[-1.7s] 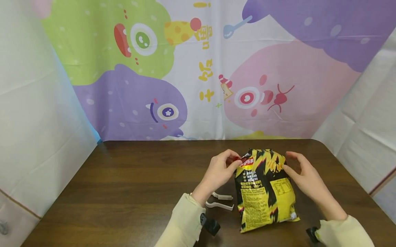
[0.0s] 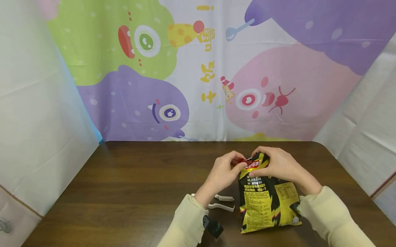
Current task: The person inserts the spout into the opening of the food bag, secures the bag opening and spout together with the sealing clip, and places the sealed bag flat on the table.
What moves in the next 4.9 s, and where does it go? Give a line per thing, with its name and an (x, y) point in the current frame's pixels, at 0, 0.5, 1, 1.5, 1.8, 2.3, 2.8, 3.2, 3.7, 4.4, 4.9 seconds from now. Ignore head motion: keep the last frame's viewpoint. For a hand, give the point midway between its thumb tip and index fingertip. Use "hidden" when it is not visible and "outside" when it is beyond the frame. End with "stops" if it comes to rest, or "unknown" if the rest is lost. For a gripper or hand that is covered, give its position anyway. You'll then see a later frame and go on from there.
left hand: (242, 160) (243, 161) (243, 161) (244, 161) (243, 161) (240, 162) (231, 165) (224, 171) (217, 178) (212, 188) (209, 193)

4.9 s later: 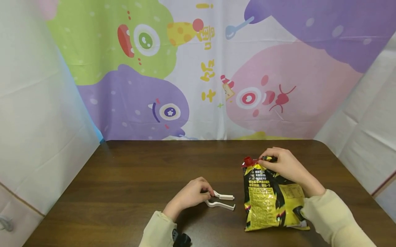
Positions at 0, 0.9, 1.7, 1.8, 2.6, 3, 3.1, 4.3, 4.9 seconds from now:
red plastic spout: (248, 161) (249, 161) (248, 162) (248, 162) (248, 162) (247, 163) (247, 163) (243, 164) (240, 165)
white sealing clip: (216, 200) (214, 196) (213, 195) (213, 195) (214, 193) (215, 189) (216, 189) (228, 179) (232, 174)
left hand: (209, 192) (206, 192) (203, 194) (202, 194) (204, 191) (206, 188) (206, 187) (217, 180) (222, 176)
right hand: (253, 160) (253, 161) (253, 161) (253, 161) (252, 162) (252, 162) (252, 162) (248, 163) (246, 163)

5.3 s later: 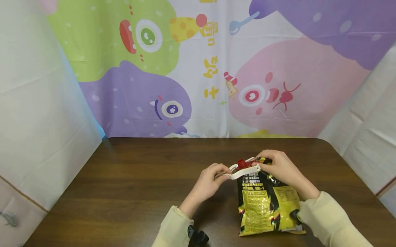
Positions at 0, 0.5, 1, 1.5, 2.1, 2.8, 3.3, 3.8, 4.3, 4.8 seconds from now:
yellow and black snack bag: (268, 198) (266, 197) (263, 196) (261, 197) (257, 197) (256, 196) (256, 195) (253, 193) (252, 192) (251, 191)
red plastic spout: (241, 164) (240, 164) (238, 162) (236, 163) (233, 162) (233, 162) (232, 161) (229, 159) stops
white sealing clip: (239, 170) (240, 169) (241, 168) (241, 167) (237, 165) (237, 164) (237, 165) (235, 163) stops
left hand: (227, 172) (229, 171) (228, 168) (225, 167) (223, 167) (224, 162) (224, 164) (222, 162) stops
right hand: (249, 160) (247, 160) (247, 161) (245, 159) (243, 157) (250, 151) (248, 154) (249, 155) (249, 152) (249, 151)

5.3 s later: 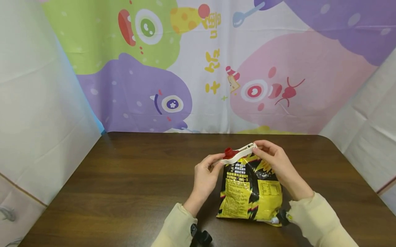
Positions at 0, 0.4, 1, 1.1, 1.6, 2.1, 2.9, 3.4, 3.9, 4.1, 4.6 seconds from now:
yellow and black snack bag: (251, 187) (250, 187) (250, 187) (250, 187) (249, 187) (246, 183) (240, 178) (237, 176) stops
red plastic spout: (229, 152) (229, 153) (228, 153) (228, 153) (226, 153) (222, 151) (216, 149) (212, 147) (211, 147) (211, 147) (213, 144)
white sealing clip: (235, 156) (234, 156) (233, 157) (233, 157) (232, 157) (228, 154) (221, 151) (217, 150) stops
left hand: (221, 156) (221, 157) (220, 157) (220, 157) (219, 157) (215, 156) (210, 153) (205, 152) (204, 151) (204, 151) (199, 153)
right hand: (248, 146) (247, 145) (245, 145) (245, 145) (244, 146) (249, 150) (252, 166) (249, 172) (245, 176) stops

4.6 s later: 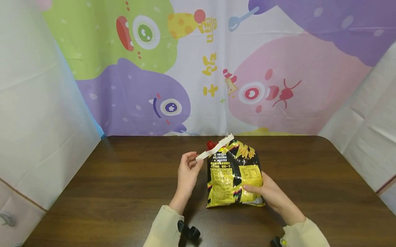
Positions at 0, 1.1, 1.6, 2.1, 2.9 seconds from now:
red plastic spout: (210, 145) (207, 144) (206, 148) (205, 151) (204, 153)
white sealing clip: (215, 149) (210, 148) (209, 153) (208, 155) (208, 156)
left hand: (197, 155) (207, 171) (207, 169) (207, 171) (211, 171)
right hand: (241, 177) (240, 173) (243, 170) (242, 169) (238, 170)

